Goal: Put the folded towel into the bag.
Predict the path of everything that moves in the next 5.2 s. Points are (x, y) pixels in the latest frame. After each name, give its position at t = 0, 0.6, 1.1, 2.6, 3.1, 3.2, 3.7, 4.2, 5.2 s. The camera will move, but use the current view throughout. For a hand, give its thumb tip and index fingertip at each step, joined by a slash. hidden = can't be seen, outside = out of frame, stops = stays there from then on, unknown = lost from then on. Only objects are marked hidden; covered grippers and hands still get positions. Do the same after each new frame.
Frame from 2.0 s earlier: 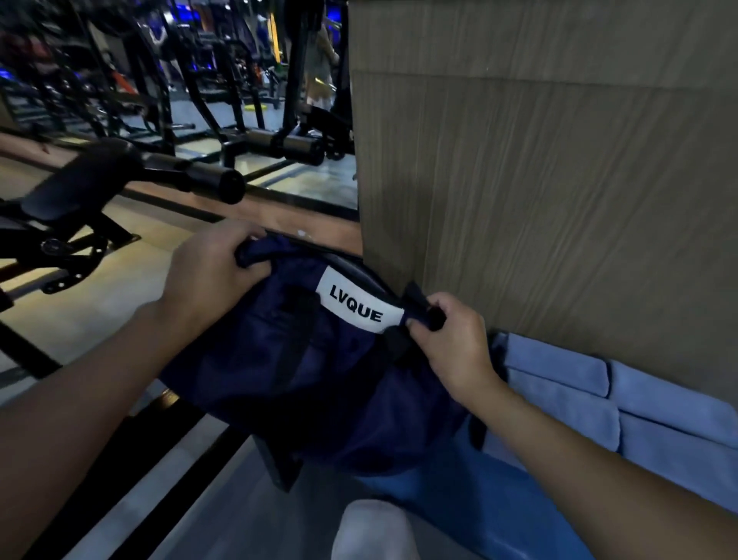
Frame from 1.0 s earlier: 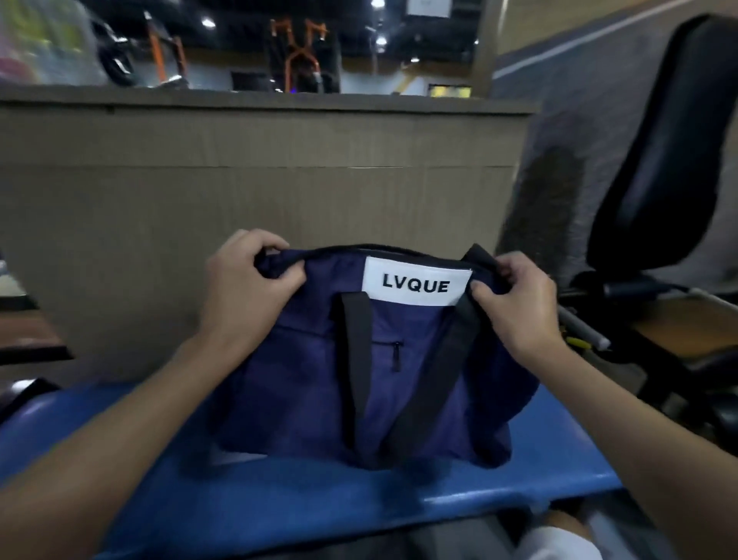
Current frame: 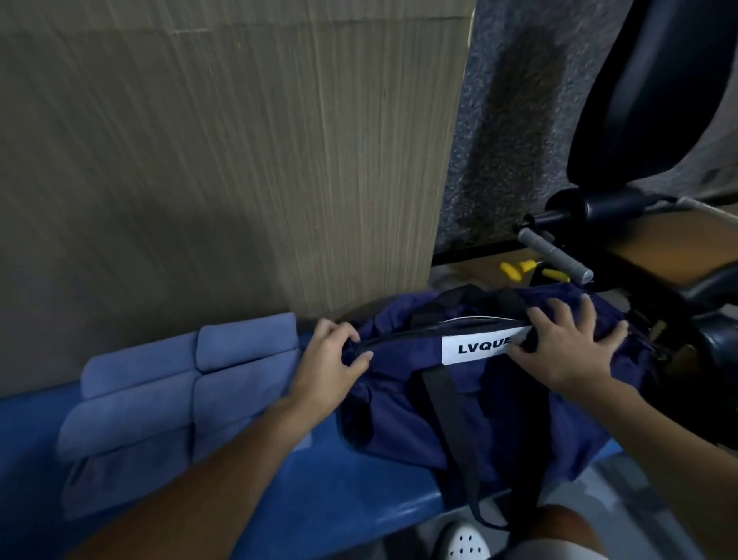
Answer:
navy duffel bag: (484, 387) (419, 395) (367, 403) (288, 415) (288, 415) (288, 415) (288, 415) (288, 415) (329, 407)
rolled blue towel: (244, 386) (244, 386) (244, 386) (174, 420) (107, 392) (110, 370) (257, 371) (358, 376) (342, 413)
left hand: (370, 350)/(358, 345) (313, 360)/(299, 351) (270, 376)/(257, 363) (171, 430)/(164, 420) (127, 380)/(107, 350) (122, 344)/(88, 324) (219, 335)/(245, 330) (261, 369)/(265, 350) (274, 393)/(285, 372)
right hand: (506, 340)/(525, 311) (430, 376)/(461, 351) (388, 380)/(423, 353) (290, 411)/(283, 371) (242, 409)/(249, 365) (190, 402)/(229, 340) (258, 339)/(266, 317) (350, 345)/(352, 320) (326, 380)/(336, 352)

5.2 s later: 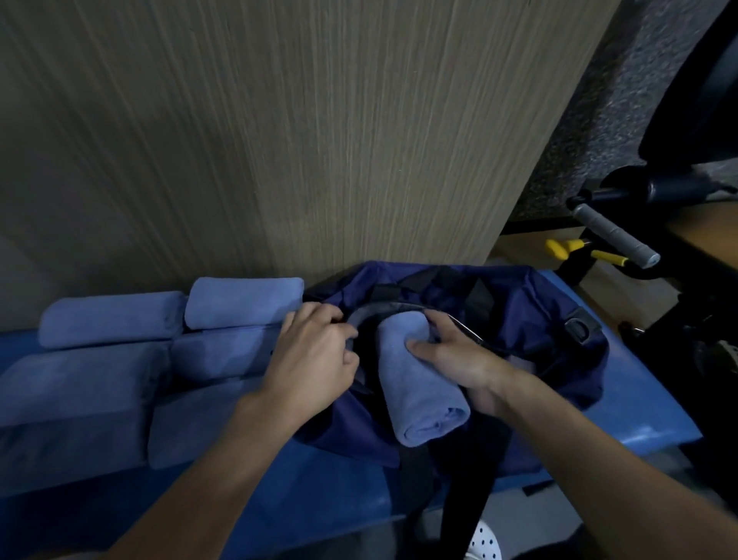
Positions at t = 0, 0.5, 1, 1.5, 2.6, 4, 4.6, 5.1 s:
navy duffel bag: (461, 369) (450, 368) (441, 371) (440, 368) (443, 368) (462, 378) stops
rolled blue towel: (417, 378) (414, 365) (389, 354) (376, 341) (360, 327) (374, 329) stops
rolled blue towel: (196, 424) (196, 424) (196, 424) (196, 424) (196, 424) (231, 430) (200, 474) (351, 475)
left hand: (344, 350)/(352, 328) (350, 353)/(358, 279) (351, 351)/(345, 276) (347, 350)/(344, 273) (353, 353)/(348, 267) (257, 421)/(258, 373) (257, 439)/(236, 411) (367, 351)/(348, 317)
right hand: (404, 341)/(408, 312) (393, 351)/(391, 299) (372, 348)/(362, 309) (357, 337)/(368, 295) (334, 346)/(367, 294) (332, 440)/(332, 439) (362, 422)/(357, 409) (345, 421)/(390, 312)

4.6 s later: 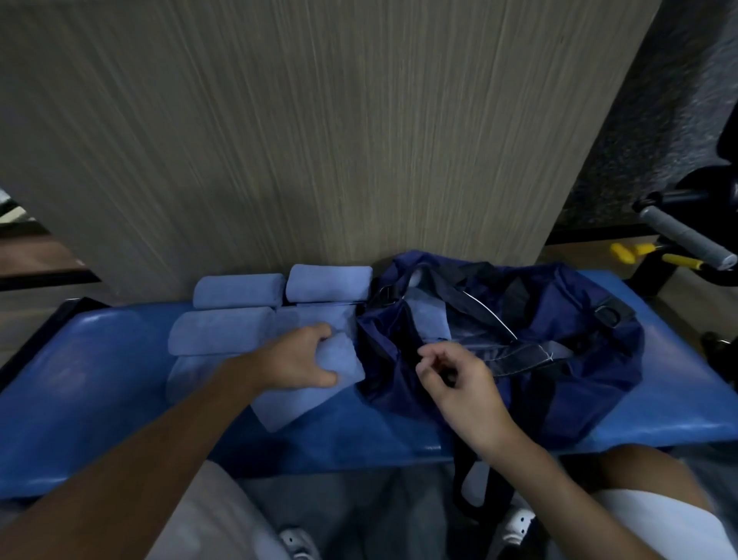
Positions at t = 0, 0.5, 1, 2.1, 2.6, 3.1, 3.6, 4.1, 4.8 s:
rolled blue towel: (307, 383) (409, 340) (514, 348) (478, 313) (466, 313) (457, 314) (453, 318) (465, 322) (465, 322)
left hand: (339, 377)/(324, 357) (423, 296)/(411, 277) (457, 301)/(452, 299) (477, 285)/(469, 215) (466, 257)/(464, 222) (467, 255)/(465, 226) (432, 304)/(438, 258) (365, 303)/(371, 272) (246, 353)/(244, 324)
right hand: (419, 365)/(415, 356) (408, 339)/(441, 274) (512, 332)/(533, 290) (476, 305)/(488, 278) (470, 313)/(472, 286) (445, 333)/(463, 291) (439, 336)/(462, 301) (405, 323)/(415, 307) (277, 357)/(282, 342)

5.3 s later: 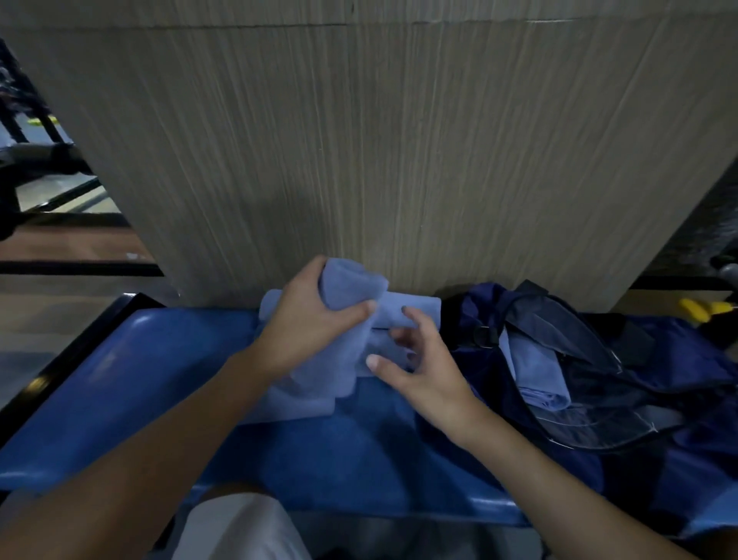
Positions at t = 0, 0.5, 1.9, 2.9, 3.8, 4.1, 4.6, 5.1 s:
navy duffel bag: (600, 410) (600, 410) (599, 397) (587, 417) (593, 414) (593, 414) (593, 414) (553, 412)
rolled blue towel: (337, 329) (529, 359) (598, 382) (590, 377) (599, 370) stops
rolled blue towel: (406, 309) (406, 309) (406, 309) (406, 309) (411, 314) (418, 300) (599, 392) (623, 423)
left hand: (377, 302)/(357, 281) (554, 302)/(519, 280) (632, 318)/(611, 268) (585, 341)/(590, 293) (432, 332)/(412, 307) (448, 312)/(427, 290) (630, 339)/(613, 338) (666, 387)/(634, 380)
right hand: (367, 360)/(396, 310) (530, 339)/(562, 286) (579, 378)/(588, 337) (577, 390)/(595, 356) (540, 383)/(539, 371) (558, 387)/(558, 373) (659, 411)/(645, 384) (709, 438)/(707, 404)

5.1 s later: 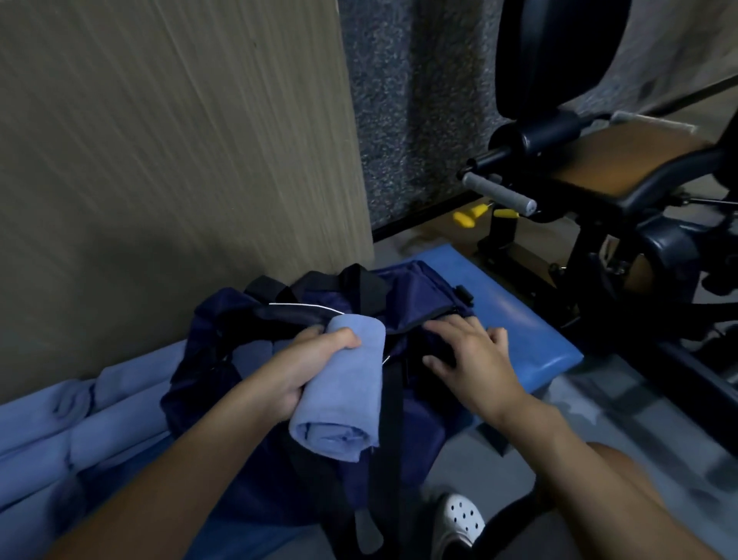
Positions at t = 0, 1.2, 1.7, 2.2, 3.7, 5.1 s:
navy duffel bag: (323, 393) (324, 390) (321, 394) (320, 391) (317, 393) (352, 371)
rolled blue towel: (343, 387) (377, 336) (382, 338) (390, 334) (388, 331) (396, 327)
left hand: (362, 336)/(354, 336) (380, 307)/(352, 293) (393, 325)/(376, 297) (406, 315)/(399, 284) (402, 333)/(385, 300) (87, 468)/(106, 452)
right hand: (426, 355)/(418, 325) (435, 334)/(439, 359) (443, 326)/(421, 291) (440, 322)/(427, 265) (433, 315)/(409, 295) (146, 448)/(117, 449)

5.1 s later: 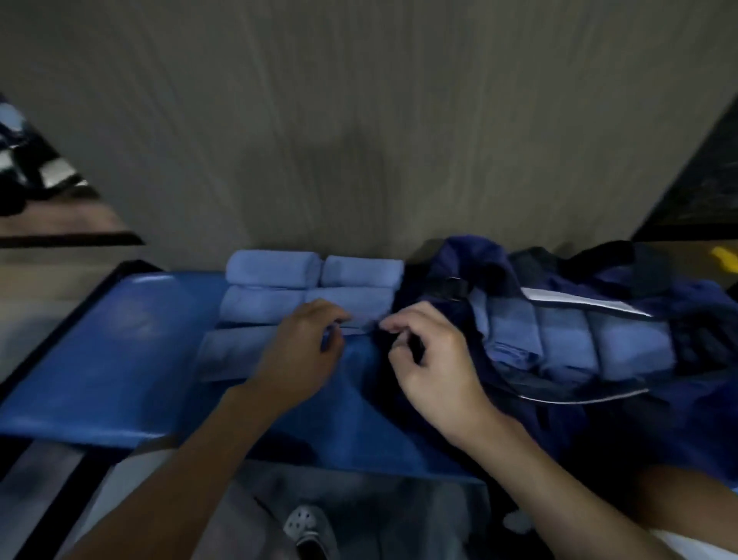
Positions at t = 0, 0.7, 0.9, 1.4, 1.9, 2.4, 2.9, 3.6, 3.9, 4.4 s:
navy duffel bag: (577, 364) (577, 364) (577, 364) (577, 364) (577, 364) (555, 383) (571, 374) (552, 359) stops
rolled blue towel: (240, 352) (275, 376) (298, 359) (414, 330) (522, 351) (529, 383) (484, 316) (474, 305) (472, 308) (470, 302)
left hand: (336, 329)/(346, 324) (273, 360)/(255, 336) (293, 329)/(265, 314) (424, 276)/(389, 264) (480, 313)/(480, 304) (476, 319)/(485, 245) (471, 311)/(498, 231) (456, 310)/(462, 224) (444, 308)/(456, 223) (440, 305)/(452, 221)
right hand: (402, 340)/(380, 329) (320, 367)/(299, 357) (318, 357)/(315, 325) (414, 320)/(447, 251) (574, 325)/(579, 283) (578, 370)/(584, 315) (517, 285)/(522, 255) (467, 273)/(477, 247) (455, 280)/(465, 256) (444, 282)/(465, 257)

